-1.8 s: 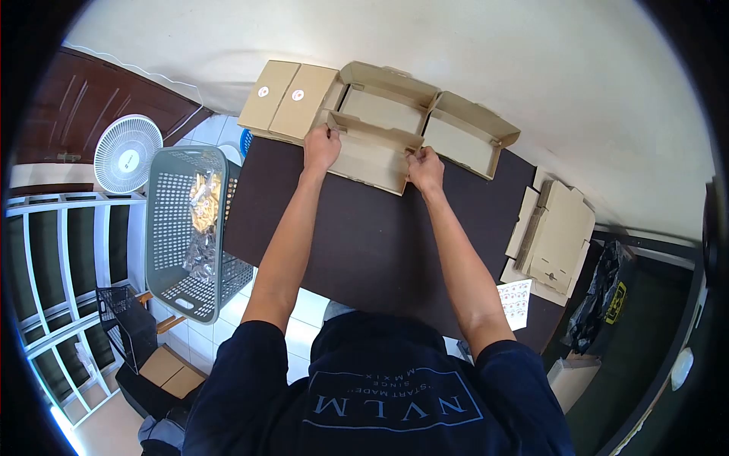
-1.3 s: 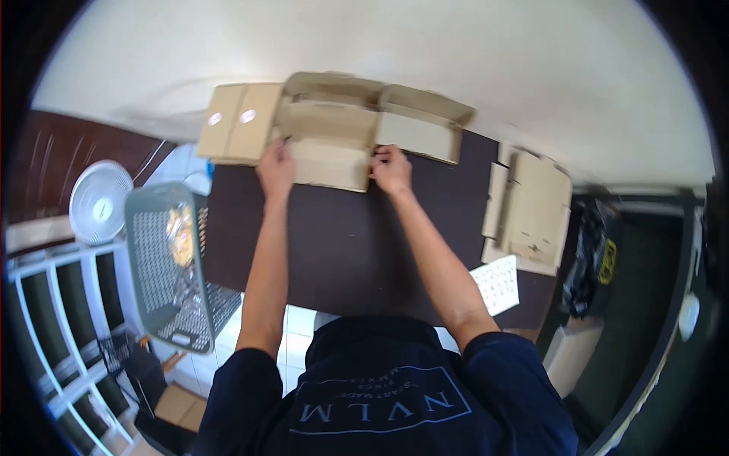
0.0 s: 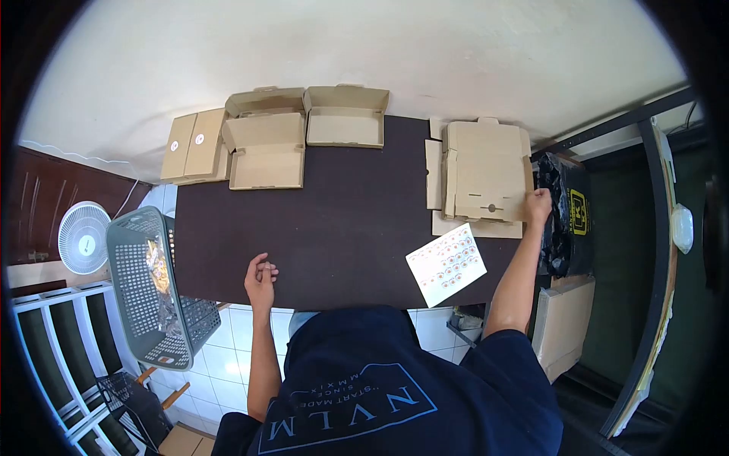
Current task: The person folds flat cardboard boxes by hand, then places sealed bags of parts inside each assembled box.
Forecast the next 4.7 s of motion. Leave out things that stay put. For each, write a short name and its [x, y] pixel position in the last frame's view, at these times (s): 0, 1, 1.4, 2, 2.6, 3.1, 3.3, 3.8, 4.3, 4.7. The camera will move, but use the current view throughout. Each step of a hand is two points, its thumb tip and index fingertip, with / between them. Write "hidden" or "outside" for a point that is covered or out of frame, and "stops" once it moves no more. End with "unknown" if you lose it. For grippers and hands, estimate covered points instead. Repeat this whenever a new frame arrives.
brown cardboard mailer box: [487, 170] [292, 260] [278, 264] [282, 262] stops
left hand: [266, 265]/[266, 255] [267, 291]/[258, 288] [311, 253]/[306, 240] [304, 250]/[301, 235] [304, 249]/[298, 234] [305, 250]/[298, 234] [304, 248]/[298, 233] [305, 253]/[292, 233] [309, 250]/[295, 229] [310, 250]/[304, 231]
right hand: [531, 193]/[535, 192] [339, 248]/[337, 242] [330, 260]/[326, 249] [318, 246]/[308, 230] [326, 250]/[317, 237] [350, 278]/[335, 260] [351, 278]/[345, 265] [320, 231]/[315, 216] [316, 225]/[303, 219] [327, 238]/[310, 225]

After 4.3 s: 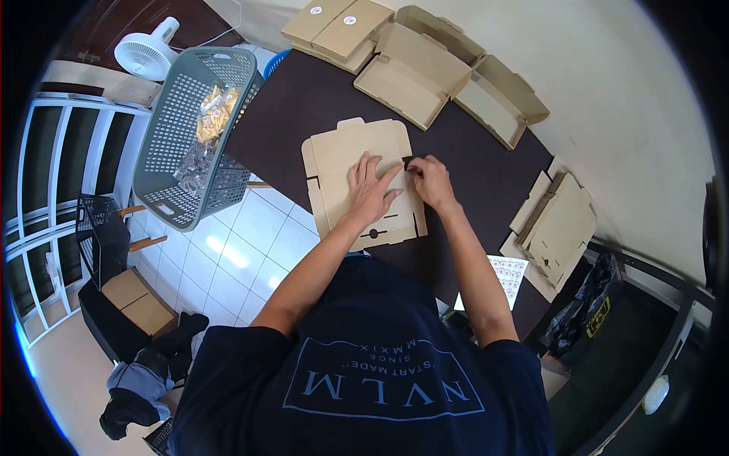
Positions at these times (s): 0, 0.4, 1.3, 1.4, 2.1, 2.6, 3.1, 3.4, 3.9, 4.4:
left hand: [399, 192]/[400, 164] [398, 192]/[405, 172] [395, 216]/[400, 198] [395, 215]/[401, 197] [399, 214]/[411, 194] [354, 254]/[357, 233] [365, 234]/[353, 220] [363, 234]/[345, 213] [348, 238]/[335, 217] [337, 243]/[335, 217]
right hand: [418, 174]/[410, 160] [421, 193]/[413, 170] [423, 225]/[420, 202] [419, 219]/[420, 200] [421, 205]/[434, 207] [410, 233]/[415, 228] [392, 225]/[407, 203] [397, 228]/[413, 201] [407, 227]/[420, 212] [414, 228]/[417, 212]

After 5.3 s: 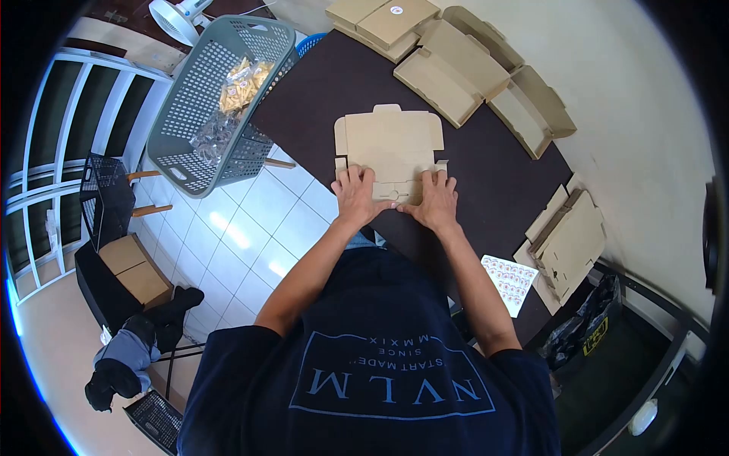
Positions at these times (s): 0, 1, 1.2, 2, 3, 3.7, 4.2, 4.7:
left hand: [390, 204]/[371, 178] [369, 211]/[358, 177] [363, 211]/[356, 175] [340, 201]/[340, 201] [358, 194]/[355, 170] [353, 214]/[353, 196] [358, 180]/[349, 166] [336, 171]/[344, 159]
right hand: [405, 212]/[424, 177] [428, 206]/[442, 182] [432, 206]/[442, 182] [403, 214]/[411, 208] [365, 179]/[361, 161] [367, 179]/[362, 160] [378, 182]/[373, 152] [380, 180]/[378, 159]

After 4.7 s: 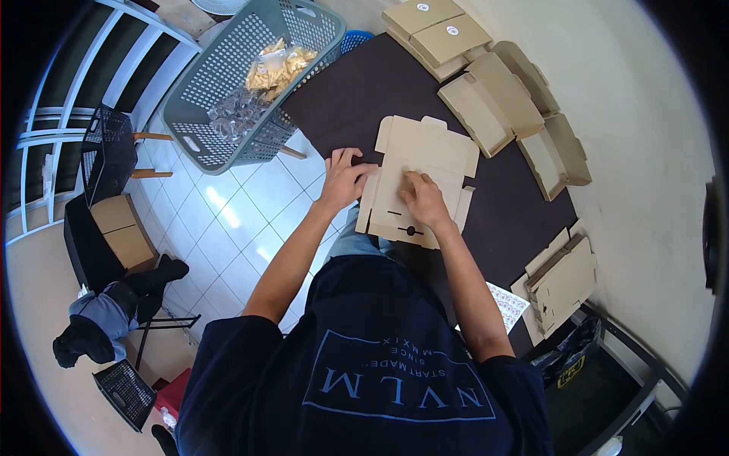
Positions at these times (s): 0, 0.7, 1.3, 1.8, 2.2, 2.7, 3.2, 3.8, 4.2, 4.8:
brown cardboard mailer box: [421, 181] [421, 180] [421, 182] [422, 182] [422, 180] [421, 181] [419, 182] [420, 205] stops
left hand: [364, 177]/[375, 167] [351, 181]/[361, 164] [365, 203]/[351, 197] [363, 203]/[341, 194] [361, 201]/[336, 194] [376, 215]/[368, 214] [384, 150]/[369, 143] [373, 178]/[381, 169] [392, 198]/[394, 185] [392, 201]/[393, 179]
right hand: [405, 194]/[407, 173] [390, 194]/[386, 164] [403, 212]/[401, 190] [378, 213]/[369, 191] [387, 207]/[380, 187] [465, 185]/[464, 182] [468, 173]/[473, 171] [484, 194]/[476, 187] [455, 202]/[456, 195] [415, 202]/[440, 184]

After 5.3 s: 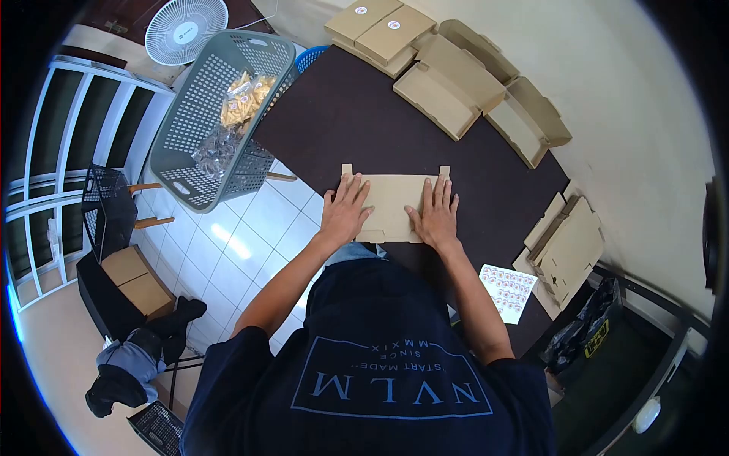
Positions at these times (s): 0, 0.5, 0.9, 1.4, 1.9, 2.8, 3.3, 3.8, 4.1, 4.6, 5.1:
brown cardboard mailer box: [394, 206] [393, 199] [395, 197] [395, 198] [397, 201] [395, 208] [395, 210] [397, 193] stops
left hand: [370, 210]/[367, 184] [374, 168]/[367, 152] [380, 180]/[380, 159] [381, 180]/[380, 158] [369, 176]/[360, 157] [357, 181]/[361, 186] [358, 181]/[365, 192] [370, 150]/[361, 134] [397, 136]/[402, 111] [407, 150]/[402, 129] [342, 188]/[345, 172]
right hand: [409, 208]/[430, 180] [406, 185]/[415, 162] [384, 183]/[388, 161] [400, 192]/[419, 165] [428, 207]/[443, 168] [438, 191]/[430, 195] [436, 190]/[430, 200] [442, 164]/[449, 156] [440, 152]/[450, 143] [438, 162]/[444, 155] [444, 229]/[438, 218]

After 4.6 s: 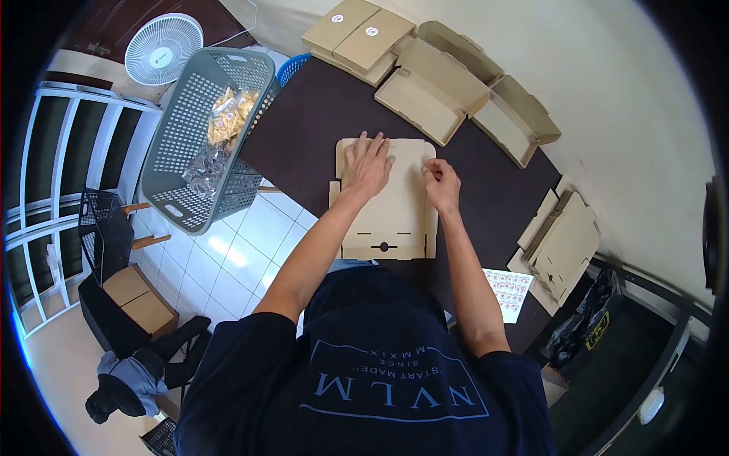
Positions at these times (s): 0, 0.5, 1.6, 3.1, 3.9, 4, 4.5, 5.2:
left hand: [393, 160]/[386, 139] [330, 205]/[331, 188] [356, 235]/[352, 231] [354, 242]/[340, 218] [358, 235]/[344, 229] [360, 234]/[344, 227] [366, 247]/[354, 221] [363, 257]/[361, 247]
right hand: [424, 170]/[430, 163] [434, 237]/[427, 227] [423, 234]/[425, 229] [418, 244]/[422, 241] [411, 243]/[423, 235] [411, 247]/[422, 235] [410, 254]/[410, 243] [414, 253]/[410, 243]

